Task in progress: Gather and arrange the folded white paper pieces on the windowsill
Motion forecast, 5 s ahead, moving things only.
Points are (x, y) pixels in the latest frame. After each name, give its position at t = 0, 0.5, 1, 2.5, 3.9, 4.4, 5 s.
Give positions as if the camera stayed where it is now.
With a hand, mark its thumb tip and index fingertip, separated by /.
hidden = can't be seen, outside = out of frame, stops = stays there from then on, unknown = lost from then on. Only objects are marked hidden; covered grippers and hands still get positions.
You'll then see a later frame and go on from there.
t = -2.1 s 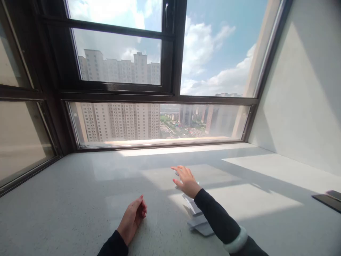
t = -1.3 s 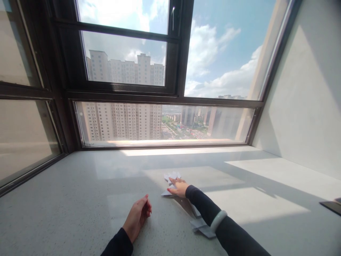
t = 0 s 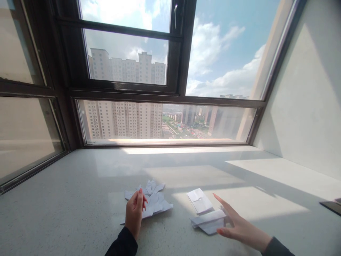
square folded white paper: (200, 201) (196, 201) (196, 201) (169, 200) hidden (165, 202) (165, 198)
boat-shaped folded white paper: (209, 222) (201, 224) (200, 225) (167, 221) hidden (166, 230) (167, 233)
bunch of folded white paper pieces: (151, 199) (151, 199) (151, 199) (151, 199) (149, 202) (153, 206) (152, 209)
left hand: (144, 191)/(145, 203) (142, 190)/(144, 203) (143, 190)/(144, 203) (136, 188)/(140, 199) (146, 203)/(143, 192) (151, 205)/(149, 194) (164, 217)/(160, 197)
right hand: (219, 229)/(214, 196) (203, 230)/(198, 193) (201, 231)/(197, 196) (167, 228)/(171, 193) unknown

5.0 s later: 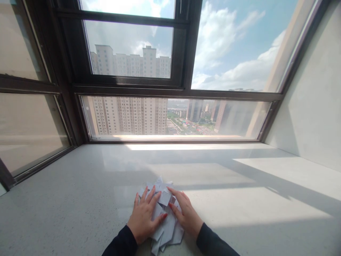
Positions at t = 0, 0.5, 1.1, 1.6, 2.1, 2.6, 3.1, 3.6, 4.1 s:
square folded white paper: (166, 197) (171, 189) (188, 174) (175, 194) (175, 193) hidden hidden hidden hidden
boat-shaped folded white paper: (167, 232) (171, 228) (175, 230) stops
bunch of folded white paper pieces: (153, 206) (154, 206) (161, 200) (151, 211) (149, 213) (152, 213) stops
left hand: (166, 215)/(162, 194) (154, 205)/(158, 190) (145, 188)/(148, 182) (135, 181)/(142, 180) (114, 179)/(115, 176) (146, 194)/(146, 186) (147, 189)/(148, 182) (143, 188)/(145, 179) (150, 198)/(153, 183)
right hand: (172, 206)/(167, 191) (175, 197)/(169, 195) (185, 189)/(184, 177) (180, 189)/(178, 187) (180, 196)/(174, 193) (162, 226)/(161, 197) (182, 190)/(176, 187) (170, 199)/(169, 189) (158, 185)/(158, 189)

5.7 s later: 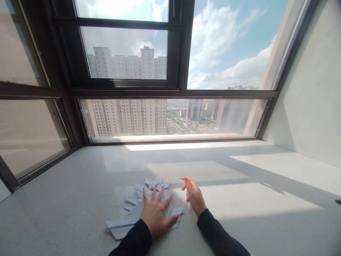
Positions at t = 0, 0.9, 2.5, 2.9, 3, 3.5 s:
boat-shaped folded white paper: (175, 217) hidden hidden (119, 202) (116, 204) hidden
bunch of folded white paper pieces: (145, 208) hidden (111, 188) (112, 187) (114, 188) (109, 190)
right hand: (186, 179)/(181, 179) (180, 184)/(175, 186) (175, 188)/(170, 189) (176, 189)/(170, 189) stops

